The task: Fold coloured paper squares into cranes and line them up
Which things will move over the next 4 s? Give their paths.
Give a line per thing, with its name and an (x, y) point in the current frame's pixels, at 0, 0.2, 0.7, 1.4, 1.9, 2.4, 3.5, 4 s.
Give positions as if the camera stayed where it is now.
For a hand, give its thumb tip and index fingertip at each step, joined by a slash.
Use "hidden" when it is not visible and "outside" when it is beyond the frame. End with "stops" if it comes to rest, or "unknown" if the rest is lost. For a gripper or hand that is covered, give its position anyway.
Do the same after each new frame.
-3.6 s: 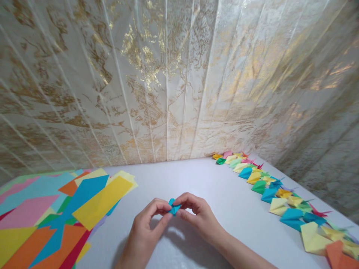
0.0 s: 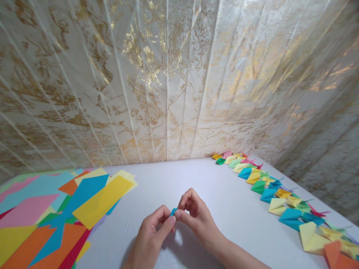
small blue paper crane: (174, 212) (174, 213) (171, 212) (172, 204) (174, 208) (174, 211) (171, 213) (172, 214)
left hand: (176, 214)/(170, 230) (176, 215)/(169, 232) (172, 215)/(171, 211) (164, 205)/(163, 210) (169, 211)/(166, 208) (171, 212)/(173, 222) (165, 215)/(166, 211) (163, 223)/(168, 212)
right hand: (175, 211)/(183, 210) (175, 211)/(182, 210) (175, 209)/(174, 209) (178, 203)/(181, 206) (174, 213)/(176, 212) (173, 211)/(177, 216) (182, 212)/(173, 205) (182, 211)/(172, 203)

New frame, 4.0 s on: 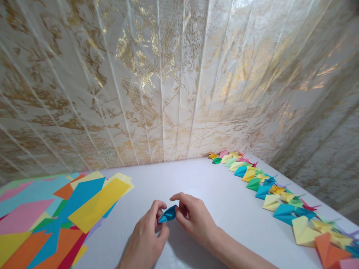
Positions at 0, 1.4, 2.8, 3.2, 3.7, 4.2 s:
small blue paper crane: (169, 214) (169, 214) (172, 213) (174, 213) (221, 165) (220, 165)
left hand: (160, 224)/(165, 213) (162, 217)/(165, 217) (165, 218)/(172, 214) (165, 221)/(173, 212) stops
right hand: (178, 211)/(169, 203) (177, 214)/(172, 215) (176, 212)/(173, 210) (179, 206)/(178, 209) (223, 164)/(220, 166) (220, 164)/(219, 161)

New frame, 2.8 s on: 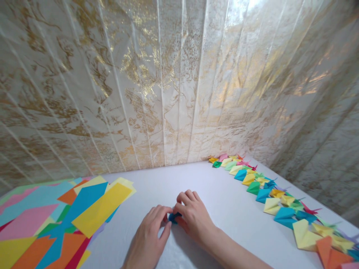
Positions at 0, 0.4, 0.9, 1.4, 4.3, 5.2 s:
small blue paper crane: (173, 217) (175, 217) (221, 169) stops
small orange paper square: hidden hidden hidden hidden (112, 196) (170, 214)
left hand: (166, 223)/(173, 218) (167, 225)/(175, 217) (169, 223)/(176, 213) (169, 223)/(176, 214) (120, 193)/(128, 194) unknown
right hand: (177, 217)/(174, 214) (181, 210)/(179, 213) (224, 167)/(221, 170) (220, 167)/(219, 165) (189, 210)/(183, 199) (177, 208)/(178, 210)

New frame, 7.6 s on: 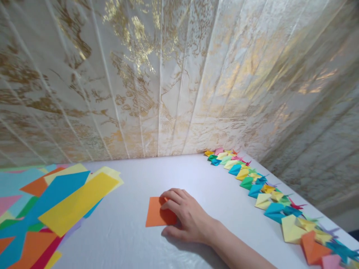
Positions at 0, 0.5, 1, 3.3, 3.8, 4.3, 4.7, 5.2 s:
small orange paper square: (160, 211) (159, 211) (163, 211) (159, 218) (162, 212) (162, 213) (160, 219) (167, 221)
right hand: (163, 240)/(162, 215) (162, 244)/(163, 213) (171, 238)/(163, 219) (158, 211)/(158, 212) (165, 220)/(159, 193) (171, 216)/(158, 198) (168, 213)/(155, 212) (176, 234)/(174, 235)

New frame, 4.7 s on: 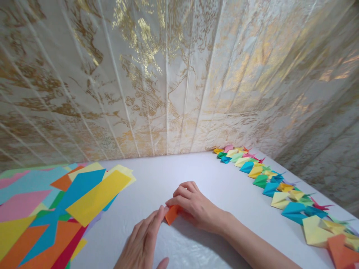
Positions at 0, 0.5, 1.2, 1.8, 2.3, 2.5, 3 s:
small orange paper square: (172, 213) (179, 215) (177, 215) (176, 216) (176, 215) (176, 215) (179, 215)
left hand: (151, 246)/(162, 212) (174, 265)/(176, 232) (179, 267)/(181, 236) unknown
right hand: (180, 208)/(167, 206) (188, 227)/(186, 229) (183, 222)/(190, 222) (182, 220)/(188, 221) (183, 220)/(188, 221) (183, 219)/(188, 221) (190, 223)/(185, 215)

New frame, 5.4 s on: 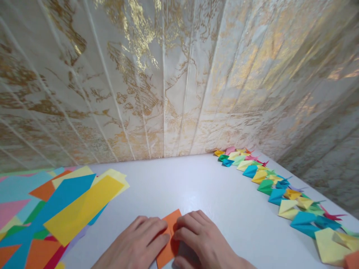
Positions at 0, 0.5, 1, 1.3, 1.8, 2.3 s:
small orange paper square: (169, 237) (171, 233) (170, 231) (172, 229) (173, 228) (174, 227)
right hand: (175, 256)/(175, 245) (177, 244)/(179, 252) (172, 242)/(180, 254) (179, 252)/(179, 259) (182, 259)/(177, 259) (180, 261)/(175, 259)

